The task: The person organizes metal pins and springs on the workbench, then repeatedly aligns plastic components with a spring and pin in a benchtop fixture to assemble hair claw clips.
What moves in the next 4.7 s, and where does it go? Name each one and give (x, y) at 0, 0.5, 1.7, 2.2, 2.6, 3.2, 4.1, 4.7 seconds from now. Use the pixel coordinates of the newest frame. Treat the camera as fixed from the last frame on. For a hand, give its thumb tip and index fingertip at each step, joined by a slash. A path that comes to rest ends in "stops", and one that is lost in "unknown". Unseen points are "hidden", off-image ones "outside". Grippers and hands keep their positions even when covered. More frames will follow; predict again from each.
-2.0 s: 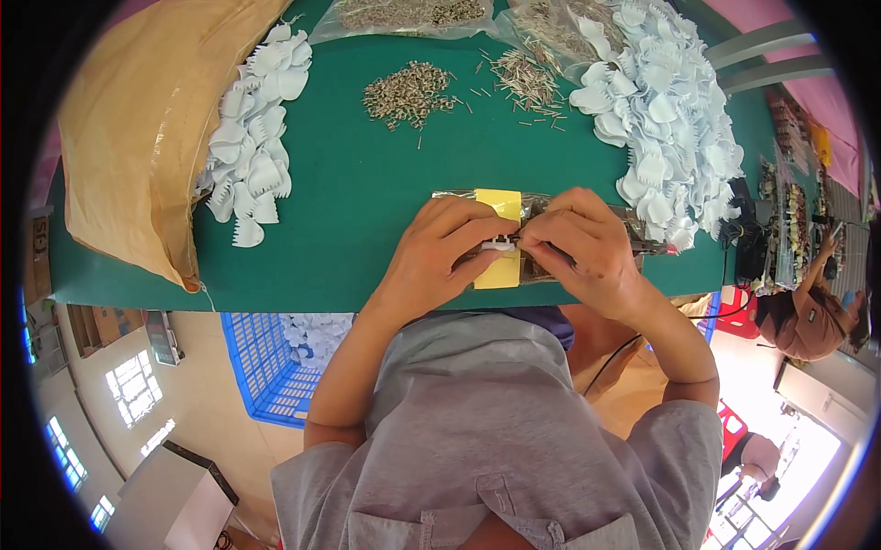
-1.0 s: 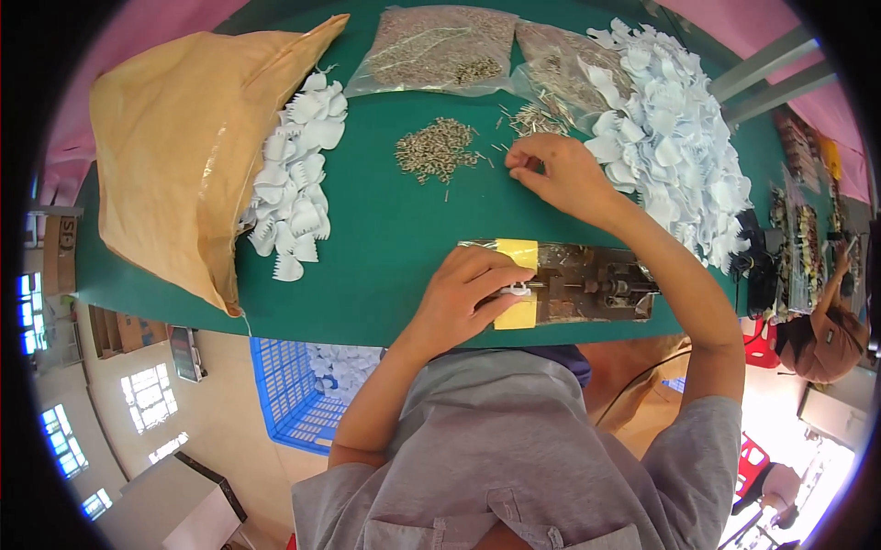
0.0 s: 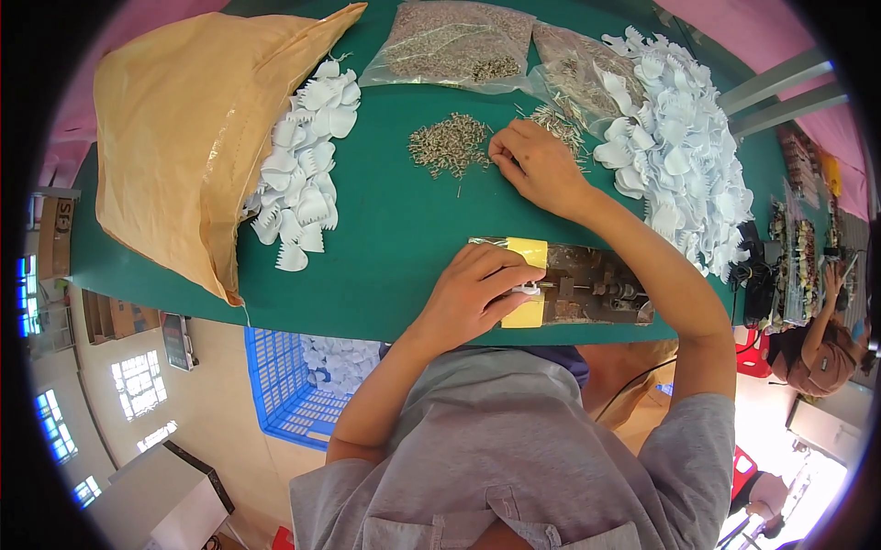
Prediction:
white claw clip half: hidden hidden (532, 277) (523, 274) (523, 272) (522, 273) (528, 259) (545, 280)
left hand: (529, 300)/(537, 276) (529, 300)/(539, 277) (529, 298)/(535, 269) (524, 295)/(523, 265) (526, 299)/(525, 260) (522, 297)/(524, 255) (519, 297)/(521, 243) (519, 300)/(519, 232)
right hand: (499, 158)/(495, 149) (497, 166)/(500, 160) (555, 232)/(548, 224) (544, 282)/(542, 280) (544, 286)/(544, 281) (543, 287)/(542, 281) (547, 266)/(546, 256) (573, 303)/(568, 281)

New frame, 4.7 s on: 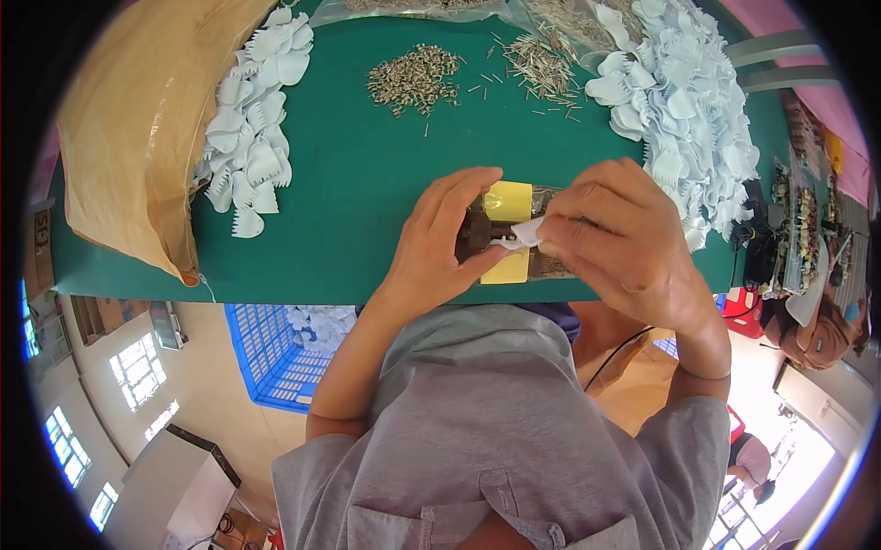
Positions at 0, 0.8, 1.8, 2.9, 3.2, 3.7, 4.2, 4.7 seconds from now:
white claw clip half: (527, 231) (522, 231) (498, 221) hidden hidden hidden (515, 225) (502, 221)
small metal spring: hidden hidden (476, 124) (476, 124) (476, 124) (476, 124) (518, 150) (507, 230)
left hand: (500, 251)/(496, 175) (498, 248)/(493, 173) (499, 251)/(496, 171) (497, 249)/(514, 215) (499, 249)/(519, 221) (501, 247)/(520, 223) (505, 248)/(521, 218) (502, 246)/(504, 204)
right hand: (561, 258)/(555, 233) (548, 240)/(554, 231) (521, 232)/(518, 227) (526, 250)/(525, 236) (531, 247)/(530, 235) (493, 130)/(494, 123) (526, 150)/(526, 144) (525, 233)/(519, 227)

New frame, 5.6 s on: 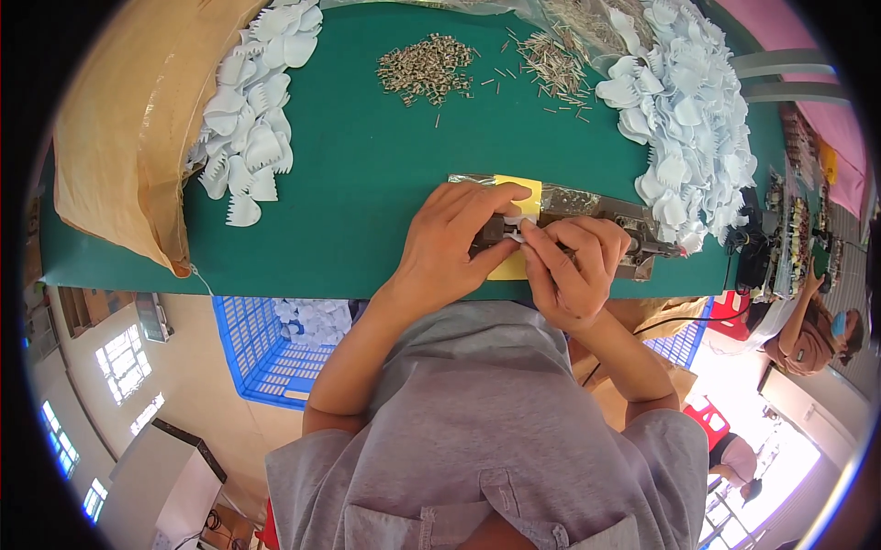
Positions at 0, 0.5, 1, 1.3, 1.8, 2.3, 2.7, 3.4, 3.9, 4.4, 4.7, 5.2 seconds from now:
white claw clip half: (513, 236) (513, 235) (512, 235) (507, 228) (499, 219) (507, 232) (496, 219) (461, 245) hidden hidden hidden hidden
white claw clip half: (516, 220) (519, 220) (513, 222) (509, 215) (500, 207) (509, 222) (499, 209) (463, 232) hidden hidden hidden hidden
white claw clip half: (242, 212) (242, 212) (242, 212) (242, 212) (242, 212) (242, 212) (242, 212) (242, 212) (242, 212) (223, 202) (342, 259) hidden
red-handled fixture lever: (683, 252) (683, 252) (683, 252) (683, 252) (676, 250) (724, 266) (718, 266) (682, 250) (661, 247) hidden hidden hidden
left hand: (511, 242)/(524, 195) (505, 242)/(519, 216) (513, 240)/(517, 221) (510, 233)/(511, 215) (512, 227)/(500, 214) (515, 236)/(510, 221) (507, 228)/(501, 211) (467, 248)/(453, 230) (269, 231)/(248, 209) (233, 205)/(221, 195) (329, 272)/(325, 261) (508, 270)/(527, 242)
right hand: (525, 246)/(527, 228) (528, 248)/(525, 229) (576, 244)/(578, 227) (658, 262)/(675, 245) (654, 265)/(672, 239) (756, 252)/(748, 233) (756, 240)/(746, 244) (712, 228)/(698, 226) (667, 222)/(653, 212) (464, 115)/(460, 105) (455, 118)/(445, 106) (434, 130)/(432, 114)

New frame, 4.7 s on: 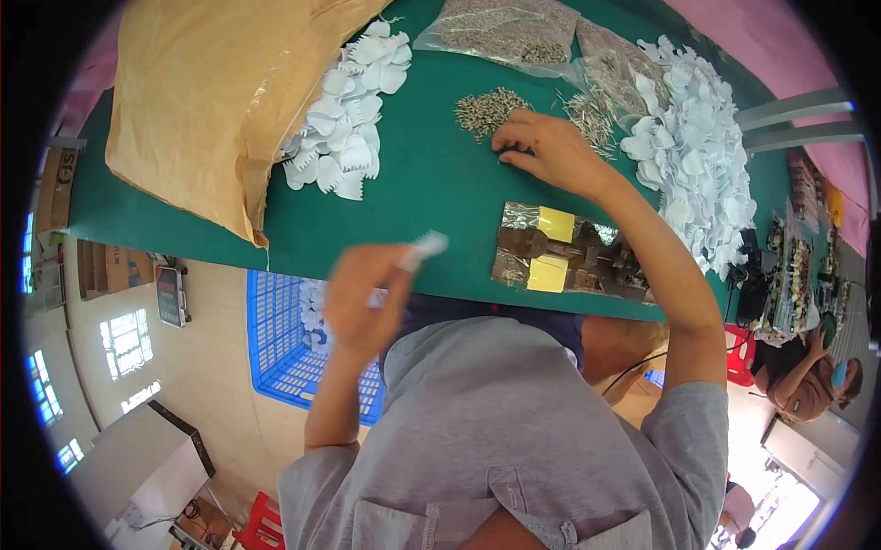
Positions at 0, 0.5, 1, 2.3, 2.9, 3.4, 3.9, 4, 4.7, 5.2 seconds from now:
white claw clip half: (425, 249) hidden hidden (559, 253) stops
small metal spring: hidden hidden hidden hidden hidden hidden hidden hidden (579, 208) (559, 189)
left hand: (402, 263)/(405, 251) (544, 282)/(561, 260) (546, 261)/(557, 251) (541, 260)/(550, 248) (543, 260)/(549, 249) (547, 262)/(552, 249) (550, 263)/(555, 252) (548, 262)/(554, 247) (543, 259)/(546, 235) (543, 261)/(544, 237)
right hand: (509, 158)/(503, 147) (490, 165)/(489, 152) (495, 169)/(499, 157) (573, 254)/(578, 249) (596, 217)/(598, 204) (542, 135)/(536, 128) (562, 155)/(561, 149) (571, 190)/(566, 183) (588, 205)/(587, 199) (646, 179)/(648, 168)

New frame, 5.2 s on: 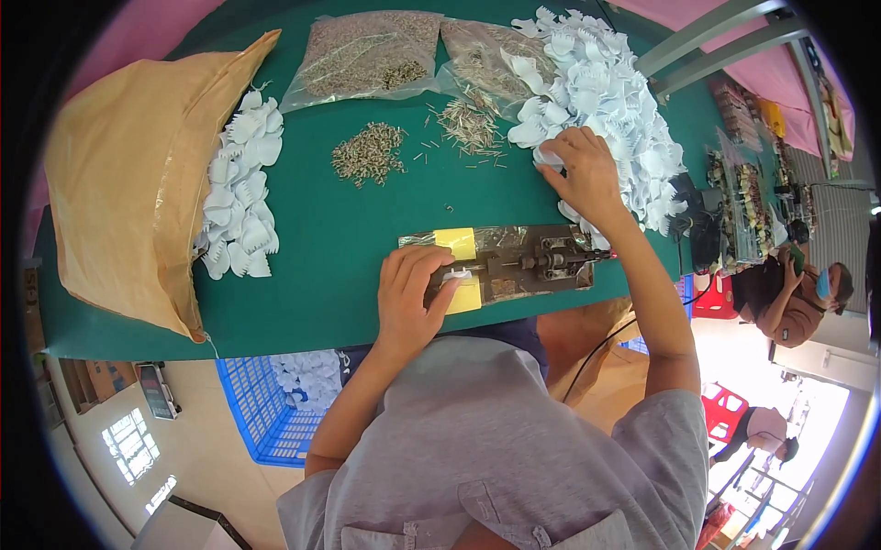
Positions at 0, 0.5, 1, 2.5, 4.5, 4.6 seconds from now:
white claw clip half: (551, 157) (582, 141) (455, 259) stops
red-handled fixture lever: (614, 254) (614, 254) (614, 254) (614, 254) (645, 253) (643, 253)
left hand: (456, 282)/(448, 260) (455, 282)/(447, 258) (452, 277)/(436, 237) (458, 280)/(446, 236) (463, 273)/(456, 261) (462, 274)/(455, 262)
right hand: (549, 162)/(547, 151) (573, 140)/(574, 135) (466, 257)/(466, 251) (472, 241)/(470, 235) (655, 216)/(636, 213) (664, 212)/(636, 209)

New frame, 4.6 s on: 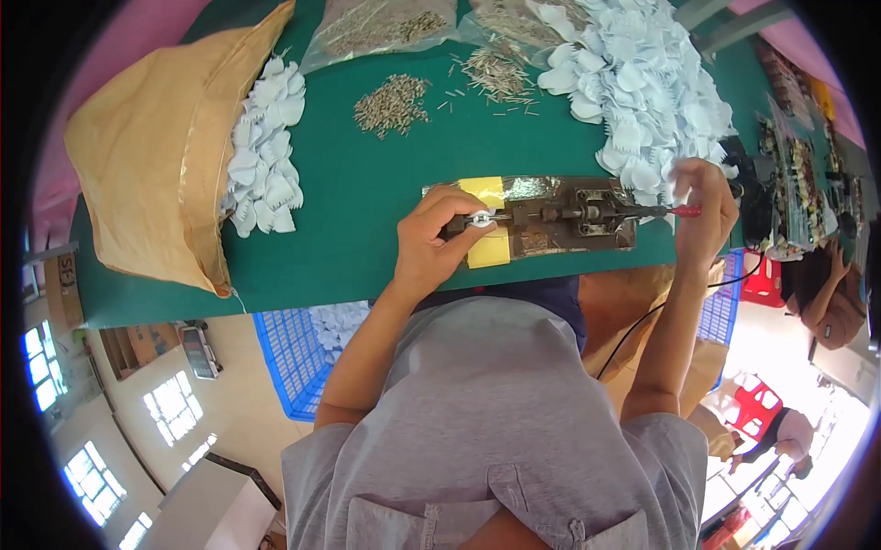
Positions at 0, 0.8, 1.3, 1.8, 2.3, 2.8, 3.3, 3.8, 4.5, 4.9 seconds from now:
white claw clip half: (482, 223) (473, 222) (421, 279) hidden hidden hidden hidden hidden hidden hidden
white claw clip half: (480, 213) (473, 213) (418, 269) hidden hidden hidden hidden hidden hidden hidden
white claw clip half: hidden hidden hidden hidden hidden (342, 185) (425, 215) (527, 228) (486, 209) (463, 199)
white claw clip half: hidden hidden hidden hidden hidden hidden (578, 91) (706, 268) (689, 257) (686, 262)
red-handled fixture lever: (686, 212) (661, 201) (661, 207) (644, 202) (664, 216) stops
left hand: (489, 227)/(481, 214) (482, 226)/(472, 215) (427, 283)/(409, 263) (302, 230)/(279, 217) (265, 215)/(248, 206) (347, 199)/(339, 179) (404, 218)/(419, 188) (537, 220)/(528, 202) (431, 164)/(430, 155) (471, 207)/(453, 192)
right hand: (710, 169)/(679, 164) (636, 151)/(650, 197) (665, 155)/(666, 198) (623, 164)/(631, 194) (534, 79)/(540, 72) (546, 78)/(551, 73) (588, 96)/(579, 86) (708, 274)/(704, 265) (682, 269)/(684, 256) (682, 270)/(678, 268)

